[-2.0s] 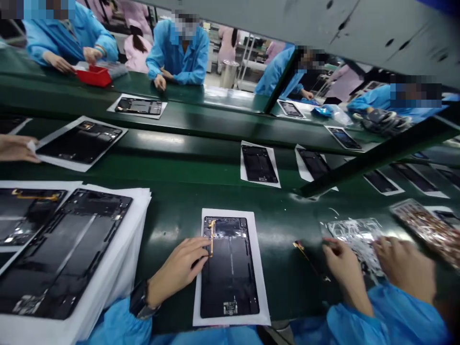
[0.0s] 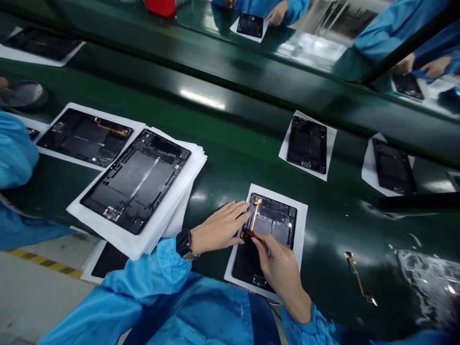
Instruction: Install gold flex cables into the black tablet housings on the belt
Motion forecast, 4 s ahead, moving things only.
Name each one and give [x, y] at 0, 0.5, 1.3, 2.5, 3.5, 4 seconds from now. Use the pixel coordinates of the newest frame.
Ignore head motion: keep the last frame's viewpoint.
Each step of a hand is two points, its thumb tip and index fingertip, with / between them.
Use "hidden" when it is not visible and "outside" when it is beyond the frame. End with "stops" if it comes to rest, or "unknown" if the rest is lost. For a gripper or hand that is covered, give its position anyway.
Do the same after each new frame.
black tablet housing on white sheet: [265, 241] [265, 241] [265, 241] [260, 105] [228, 88] [228, 88]
black tablet housing on white sheet: [308, 145] [308, 145] [308, 145] [308, 145] [278, 129] [271, 230]
gold flex cable: [254, 217] [253, 216] [254, 222] hidden [212, 73] [212, 73]
gold flex cable: [359, 278] [359, 278] [359, 278] hidden [359, 257] hidden
left hand: [242, 242]/[255, 216] [242, 241]/[255, 216] [241, 241]/[255, 217] [265, 67]/[261, 59] [275, 155]/[280, 157] [269, 279]/[272, 278]
right hand: [257, 240]/[252, 235] [251, 237]/[246, 235] [250, 236]/[246, 237] [352, 249]/[350, 249] [392, 268]/[370, 255] unknown

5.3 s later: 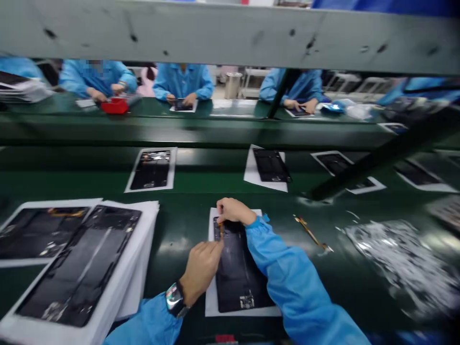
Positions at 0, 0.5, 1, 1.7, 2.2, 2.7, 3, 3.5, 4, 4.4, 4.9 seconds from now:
left hand: [218, 249]/[224, 246] [220, 252]/[225, 248] [223, 251]/[226, 248] [223, 253]/[226, 250] [224, 253]/[226, 250] [225, 254]/[227, 251] [227, 258]/[228, 247] [222, 263]/[226, 253] [216, 262]/[224, 241] [216, 267]/[220, 241] [217, 267]/[221, 242]
right hand: [218, 223]/[221, 215] [219, 223]/[225, 212] [221, 226]/[222, 215] [220, 223]/[223, 215] [221, 224]/[223, 214] [221, 224]/[223, 214] [235, 216]/[226, 217] [240, 244]/[244, 249] [232, 257]/[227, 258] [223, 259]/[221, 259] [224, 261]/[219, 258]

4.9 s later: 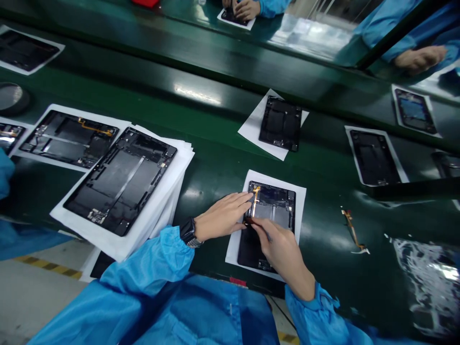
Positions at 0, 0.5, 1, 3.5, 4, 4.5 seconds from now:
black tablet housing on white sheet: [281, 123] [281, 123] [281, 123] hidden hidden [247, 79]
gold flex cable: [254, 204] [255, 204] [257, 203] [234, 108] stops
gold flex cable: [353, 231] [353, 231] [353, 231] [347, 222] [333, 214] [326, 212]
left hand: [244, 227]/[257, 206] [245, 227]/[257, 206] [252, 213]/[261, 198] unknown
right hand: [257, 226]/[251, 221] [256, 221]/[253, 221] [266, 218]/[261, 215] [367, 253]/[352, 253] [400, 260]/[390, 250] [345, 206]/[342, 206]

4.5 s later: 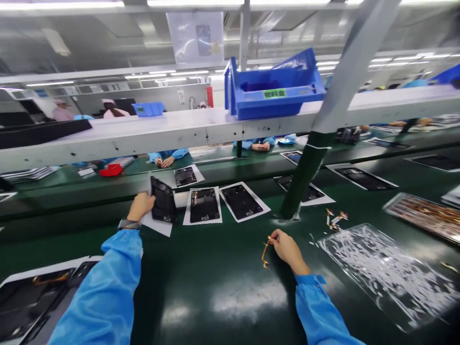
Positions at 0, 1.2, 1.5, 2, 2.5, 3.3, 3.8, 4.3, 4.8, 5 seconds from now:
black tablet housing on white sheet: [164, 200] [220, 302] [220, 310] stops
gold flex cable: [265, 251] [244, 302] [212, 300] [198, 278] [200, 267] [202, 269] stops
left hand: [160, 193]/[158, 195] [194, 310]/[194, 281] [189, 335]/[201, 298] [197, 295]/[197, 268] [193, 282]/[195, 288] [197, 288]/[202, 287] stops
right hand: [271, 238]/[271, 240] [247, 291]/[252, 292] [226, 293]/[225, 293] [198, 262]/[200, 265] [203, 257]/[202, 256] [203, 257]/[205, 250] stops

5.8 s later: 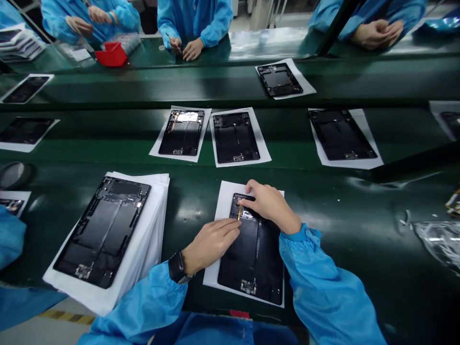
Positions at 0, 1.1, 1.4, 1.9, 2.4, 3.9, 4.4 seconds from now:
left hand: [236, 236]/[241, 234] [235, 236]/[240, 233] [235, 236]/[240, 233] [237, 242]/[242, 231] [236, 242]/[242, 233] [226, 248]/[229, 222] [228, 249]/[231, 221]
right hand: [241, 201]/[247, 193] [242, 201]/[248, 193] [242, 201]/[248, 193] [261, 197]/[253, 198] [263, 239]/[261, 238] [228, 236]/[228, 239] [233, 237]/[235, 240]

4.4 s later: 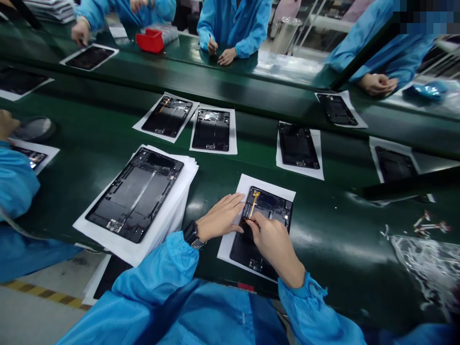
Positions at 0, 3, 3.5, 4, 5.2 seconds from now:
black tablet housing on white sheet: [211, 129] [211, 89] [323, 234] [283, 250] [270, 247]
gold flex cable: hidden [347, 230] [383, 234] hidden [260, 210]
left hand: [242, 230]/[250, 205] [215, 94]/[209, 85] [292, 207]/[284, 203] [262, 247]/[257, 224] [260, 226]/[261, 227]
right hand: [251, 219]/[251, 223] [369, 222]/[368, 223] [404, 240]/[405, 241] unknown

